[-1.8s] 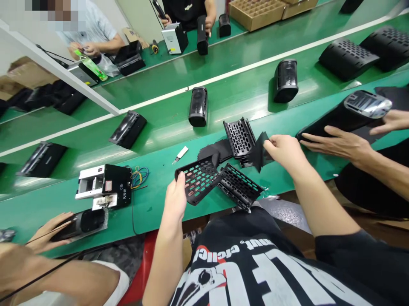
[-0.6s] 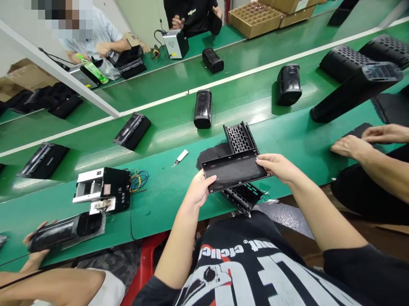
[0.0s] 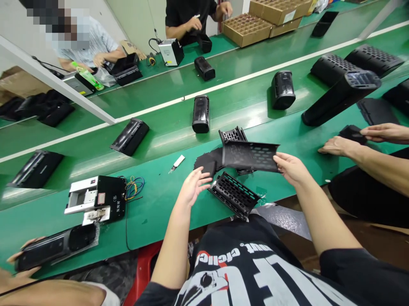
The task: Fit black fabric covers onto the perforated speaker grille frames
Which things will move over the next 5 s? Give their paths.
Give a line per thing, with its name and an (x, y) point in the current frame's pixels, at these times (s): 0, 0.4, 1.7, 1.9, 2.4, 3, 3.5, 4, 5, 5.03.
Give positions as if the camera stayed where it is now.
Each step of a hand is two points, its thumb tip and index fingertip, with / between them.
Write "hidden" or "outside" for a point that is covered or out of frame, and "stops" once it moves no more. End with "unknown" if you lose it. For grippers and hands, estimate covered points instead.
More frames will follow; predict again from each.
black perforated grille frame: (251, 157) (270, 143) (262, 144) (262, 144) (262, 144) (262, 144) hidden hidden hidden hidden
black fabric cover: (249, 157) (270, 143) (262, 144) (262, 144) (262, 144) hidden hidden hidden hidden hidden
black fabric cover: hidden (208, 166) (220, 181) (223, 180) (226, 185) (284, 194) (235, 189) (240, 192) (236, 190) (236, 189)
left hand: (202, 172)/(203, 169) (206, 177)/(199, 174) (203, 187)/(210, 182) (207, 189)/(213, 183) (201, 197)/(198, 183) (216, 184)/(215, 179) (226, 178)/(223, 174) (227, 180)/(224, 173) (202, 195)/(197, 179) (203, 195)/(197, 179)
right hand: (272, 158)/(271, 157) (278, 154)/(280, 156) (224, 183)/(219, 176) (235, 174)/(228, 169) (255, 175)/(244, 171) (289, 181)/(288, 184) (229, 202)/(229, 190) (255, 188)/(257, 190) (264, 165)/(264, 156) (264, 165)/(264, 155)

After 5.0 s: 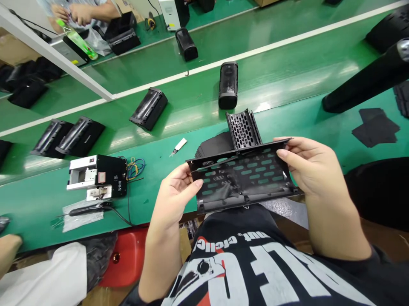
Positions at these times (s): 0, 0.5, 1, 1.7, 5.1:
black perforated grille frame: (243, 177) (244, 169) (234, 168) (235, 167) (266, 133)
black fabric cover: (242, 178) (243, 171) (234, 170) (235, 169) (266, 133)
left hand: (204, 182)/(198, 164) (206, 174)/(203, 157) (210, 172)/(199, 150) (203, 168)/(203, 156) (173, 203)/(177, 187)
right hand: (277, 153)/(278, 142) (273, 148)/(271, 132) (262, 162)/(264, 128) (266, 151)/(261, 133) (255, 180)/(250, 168)

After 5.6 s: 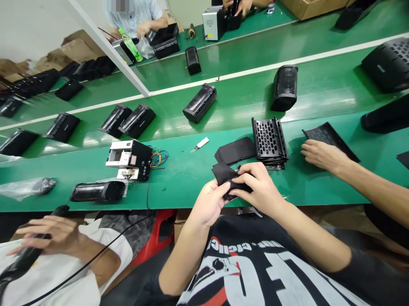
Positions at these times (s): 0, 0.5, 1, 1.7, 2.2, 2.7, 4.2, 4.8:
black perforated grille frame: (260, 188) (260, 188) (260, 188) (260, 188) (260, 188) (254, 186) (249, 179) (256, 177)
black fabric cover: (230, 178) (245, 155) (279, 149) (264, 160) (262, 159) (313, 179) (250, 179) (257, 178)
thin bunch of black fabric covers: (227, 177) (217, 173) (212, 172) (220, 167) stops
left hand: (233, 184)/(237, 178) (212, 177)/(215, 172) (204, 178)/(197, 171) (243, 171)/(244, 165) (235, 169)/(233, 158) (237, 175)/(234, 170) (232, 182)/(224, 172) (231, 174)/(227, 171)
right hand: (233, 192)/(235, 185) (269, 151)/(267, 156) (295, 147)/(287, 144) (311, 151)/(276, 150) (289, 154)/(275, 150) (326, 173)/(316, 171) (268, 178)/(268, 171) (279, 169)/(283, 174)

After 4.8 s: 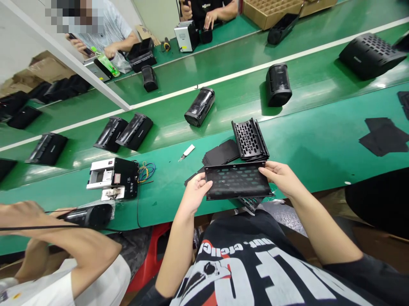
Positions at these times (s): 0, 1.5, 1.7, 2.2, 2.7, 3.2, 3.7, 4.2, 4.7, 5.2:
black perforated grille frame: (237, 181) (246, 181) (259, 166) (292, 142) stops
black fabric cover: (237, 183) (245, 183) (259, 167) (292, 142) stops
black perforated grille frame: (251, 203) (251, 203) (251, 203) (251, 203) (237, 192) (230, 194) stops
black fabric cover: hidden hidden hidden hidden hidden hidden (203, 178) (205, 177) (208, 178) (211, 176)
thin bunch of black fabric covers: (193, 178) (193, 178) (193, 178) (193, 178) (193, 178) (197, 184) (196, 182) (196, 180) (199, 180) (201, 179)
left hand: (215, 181)/(211, 178) (209, 185)/(208, 173) (206, 178)/(206, 169) (215, 180)/(212, 178) (220, 190)/(216, 189) (197, 189)/(189, 188) (203, 182)/(191, 176) (207, 181)/(206, 178) (206, 179)/(200, 175) (204, 178)/(202, 176)
right hand: (259, 169)/(264, 174) (275, 164)/(273, 163) (290, 158)/(292, 157) (300, 147)/(305, 155) unknown

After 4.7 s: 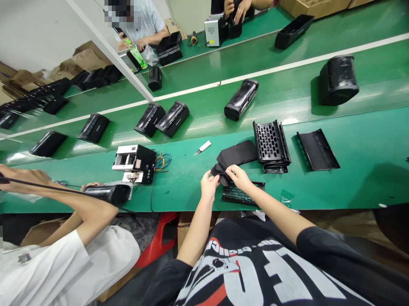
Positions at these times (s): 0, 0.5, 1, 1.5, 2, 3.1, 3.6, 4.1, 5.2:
black perforated grille frame: (242, 194) (242, 194) (242, 194) (242, 194) (242, 194) (243, 191) (247, 191) (248, 186) (253, 184)
black fabric cover: (222, 174) (225, 172) (282, 156) (269, 170) (259, 171) (243, 191) (247, 192) (249, 187) (254, 185)
left hand: (220, 175)/(214, 170) (218, 173)/(216, 172) (207, 172)/(205, 170) (249, 173)/(243, 164) (236, 171)/(236, 169) (227, 188)/(221, 185) (230, 191)/(224, 188) (229, 188)/(222, 182) (228, 180)/(226, 172)
right hand: (227, 171)/(226, 175) (237, 166)/(236, 170) (304, 145)/(300, 149) (284, 157)/(273, 159) (288, 161)/(268, 164) (254, 187)/(257, 185) (263, 187)/(265, 186) (267, 179)/(270, 178) (276, 183)/(277, 180)

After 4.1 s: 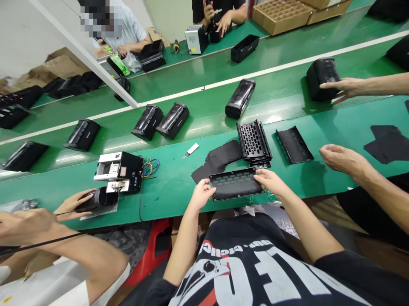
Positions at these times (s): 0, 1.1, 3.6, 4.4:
black perforated grille frame: (235, 184) (239, 182) (291, 150) (291, 150)
black fabric cover: (235, 185) (240, 182) (291, 150) (291, 150)
stack of black perforated grille frames: (254, 143) (254, 143) (247, 174) (235, 182)
left hand: (217, 188)/(211, 184) (216, 181)/(214, 173) (229, 182)/(235, 173) (201, 182)/(198, 179)
right hand: (253, 177)/(255, 175) (260, 179)/(261, 177) (239, 189)/(251, 183) (230, 210)/(226, 213)

